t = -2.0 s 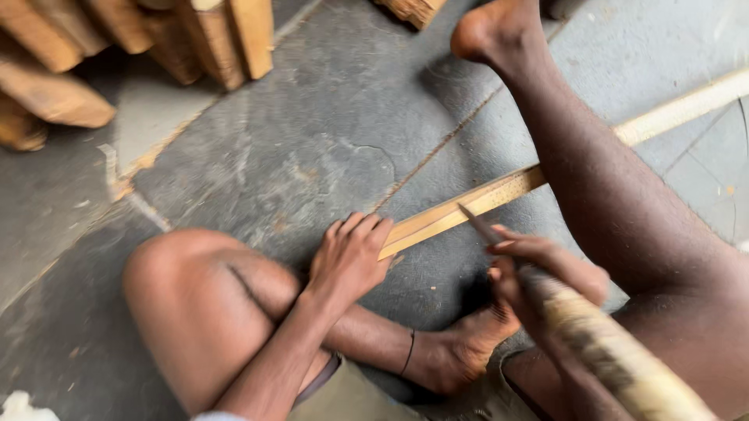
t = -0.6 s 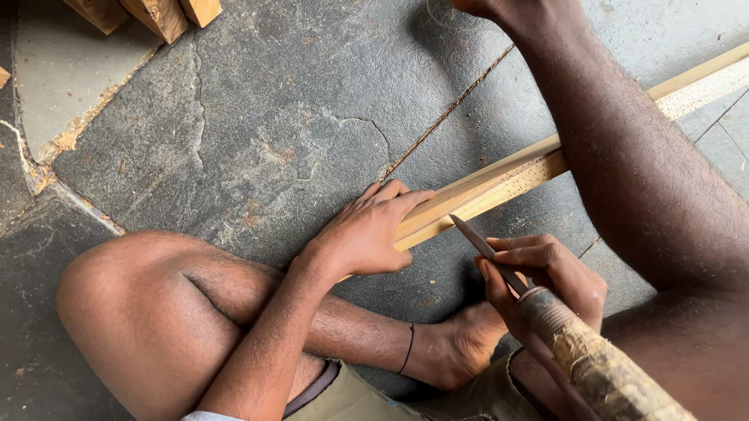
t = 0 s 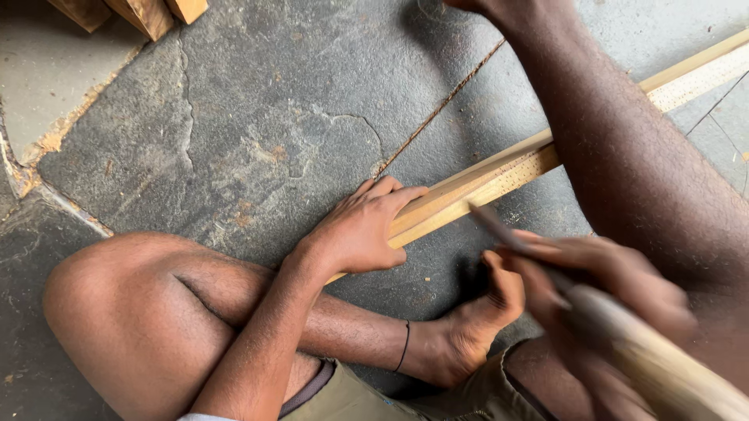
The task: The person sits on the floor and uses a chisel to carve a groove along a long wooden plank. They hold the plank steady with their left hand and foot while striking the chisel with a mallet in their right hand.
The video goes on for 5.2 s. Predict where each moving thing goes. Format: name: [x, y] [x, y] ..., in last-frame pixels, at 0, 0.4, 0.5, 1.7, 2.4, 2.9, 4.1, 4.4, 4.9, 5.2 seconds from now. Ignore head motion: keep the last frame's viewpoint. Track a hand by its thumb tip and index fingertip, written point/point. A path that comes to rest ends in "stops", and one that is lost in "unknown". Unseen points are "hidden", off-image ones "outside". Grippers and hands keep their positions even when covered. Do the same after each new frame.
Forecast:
wooden-handled chisel: [611, 327] [570, 309] [573, 312] [594, 327] [537, 316] [577, 317] [590, 339] [577, 329] [599, 329] [582, 322]
long narrow wooden plank: [521, 164] [523, 156] [520, 155] [524, 154] [528, 155] [530, 150] [536, 148] stops
right hand: [511, 257]/[533, 241] [504, 250]/[529, 252] [504, 263]/[525, 264] [533, 236]/[548, 227] [469, 234]/[487, 234] [519, 240]/[538, 231] [495, 253]/[503, 245] [518, 245]/[532, 240] [551, 255]/[560, 241] [530, 245]/[546, 235]

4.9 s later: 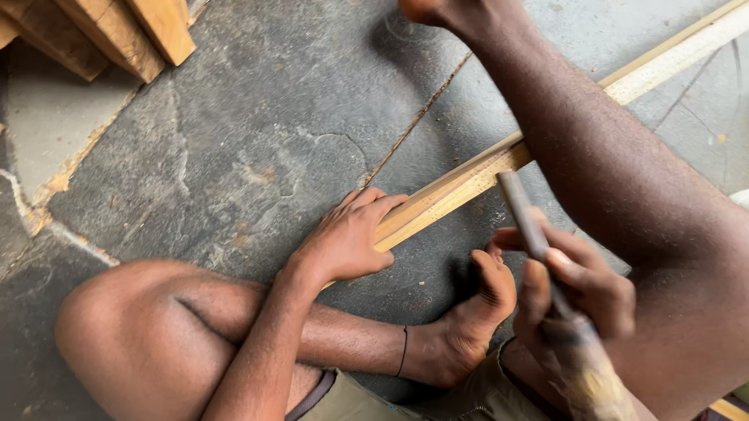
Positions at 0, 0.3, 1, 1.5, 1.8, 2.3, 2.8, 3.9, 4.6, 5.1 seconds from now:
wooden-handled chisel: [565, 322] [552, 316] [529, 301] [559, 305] [551, 302] [568, 318] [537, 315] [550, 315] [541, 308] [550, 299]
long narrow wooden plank: [503, 158] [503, 156] [502, 157] [480, 170] [505, 157] [496, 162] [507, 156] stops
right hand: [518, 257]/[526, 243] [500, 249]/[513, 239] [468, 239]/[479, 234] [501, 236]/[519, 222] [499, 232]/[507, 221] [513, 242]/[521, 221] [471, 235]/[484, 225] [480, 238]/[496, 232] [476, 228]/[487, 222] [490, 226]/[505, 223]

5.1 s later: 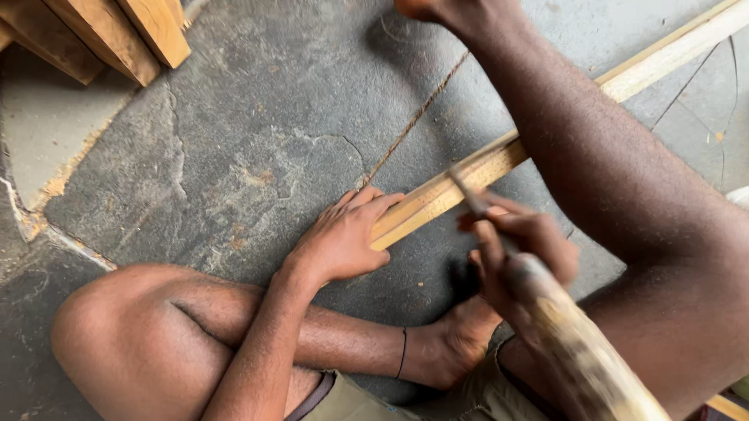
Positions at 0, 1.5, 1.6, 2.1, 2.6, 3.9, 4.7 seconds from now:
wooden-handled chisel: [544, 302] [569, 305] [565, 309] [547, 304] [573, 318] [558, 310] [556, 297]
long narrow wooden plank: [501, 157] [478, 169] [500, 159] [499, 159] [490, 161] [501, 157] [497, 155]
right hand: [484, 229]/[498, 225] [504, 228]/[521, 218] [502, 227]/[518, 219] [480, 228]/[497, 218] [503, 250]/[521, 235] [481, 229]/[494, 224] [485, 214]/[502, 208]

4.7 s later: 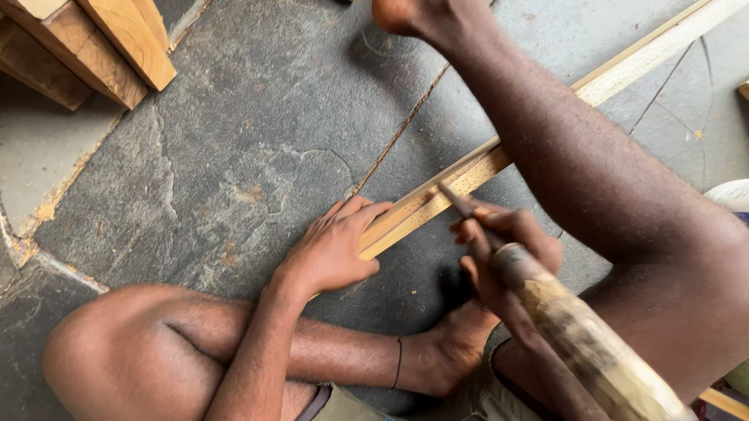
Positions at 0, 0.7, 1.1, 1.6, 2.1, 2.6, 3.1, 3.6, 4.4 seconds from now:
wooden-handled chisel: [544, 298] [512, 289] [584, 298] [577, 294] [554, 296] [567, 293] [555, 292] [562, 291] [570, 303]
long narrow wooden plank: [486, 160] [489, 161] [469, 171] [492, 166] [489, 163] [486, 158] stops
left hand: [371, 262]/[389, 197] [373, 263]/[390, 200] [377, 262]/[393, 184] [435, 235]/[429, 202] [435, 230]/[413, 201] [435, 229]/[414, 198] [434, 228]/[414, 201] [435, 226]/[407, 202] [435, 222]/[409, 199]
right hand: [473, 218]/[489, 212] [462, 214]/[473, 201] [520, 227]/[534, 231] [489, 230]/[502, 221] [471, 226]/[493, 218] [477, 223]/[499, 217] [469, 218]/[492, 216] [483, 220]/[503, 216] [497, 226]/[512, 224]

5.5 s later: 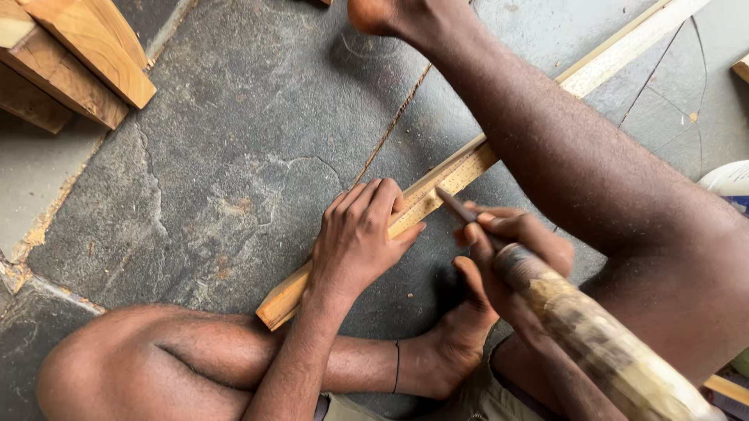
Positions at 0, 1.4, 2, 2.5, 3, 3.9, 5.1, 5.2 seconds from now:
wooden-handled chisel: [556, 298] [552, 283] [579, 298] [558, 294] [558, 300] [568, 297] [619, 321] [633, 341]
long narrow wooden plank: [473, 158] [479, 154] [472, 156] [479, 154] [477, 152] [477, 151] [453, 137] [453, 137]
left hand: [423, 227]/[396, 208] [422, 220]/[396, 204] [421, 222]/[395, 205] [422, 220]/[394, 202] [421, 221]/[395, 203] [421, 220]/[395, 202] [387, 242]/[427, 218] [380, 283]/[413, 269]
right hand: [468, 225]/[490, 216] [470, 207]/[484, 200] [517, 219]/[534, 214] [475, 221]/[489, 213] [489, 220]/[503, 215] [475, 227]/[499, 211] [558, 225]/[575, 221] [572, 238]/[591, 232]

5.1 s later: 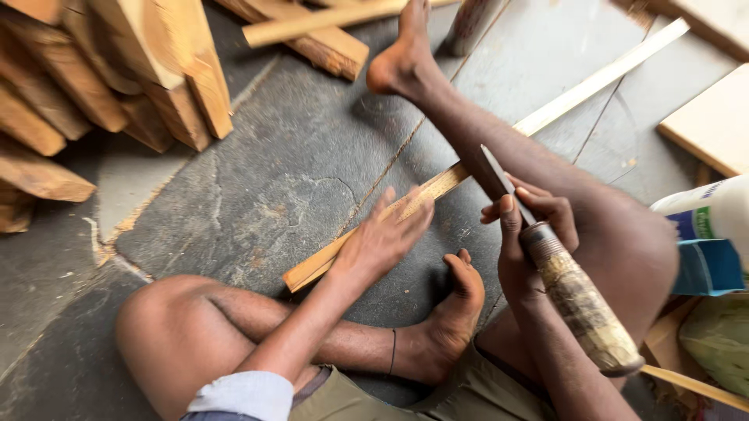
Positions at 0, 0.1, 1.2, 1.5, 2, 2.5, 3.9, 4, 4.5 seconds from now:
wooden-handled chisel: [557, 267] [568, 281] [612, 261] [627, 254] [599, 223] [575, 324] [467, 314] [467, 310] [458, 313]
long narrow wooden plank: [456, 173] [456, 173] [456, 173] [440, 199] [522, 154] [488, 172] [473, 215] [477, 217] [489, 216]
left hand: [394, 240]/[426, 221] [387, 275]/[415, 265] [372, 295]/[358, 235] [331, 340]/[312, 269] [358, 291]/[352, 250] [382, 307]/[372, 276] [336, 297]/[349, 259] [348, 297]/[358, 259] [357, 307]/[358, 275]

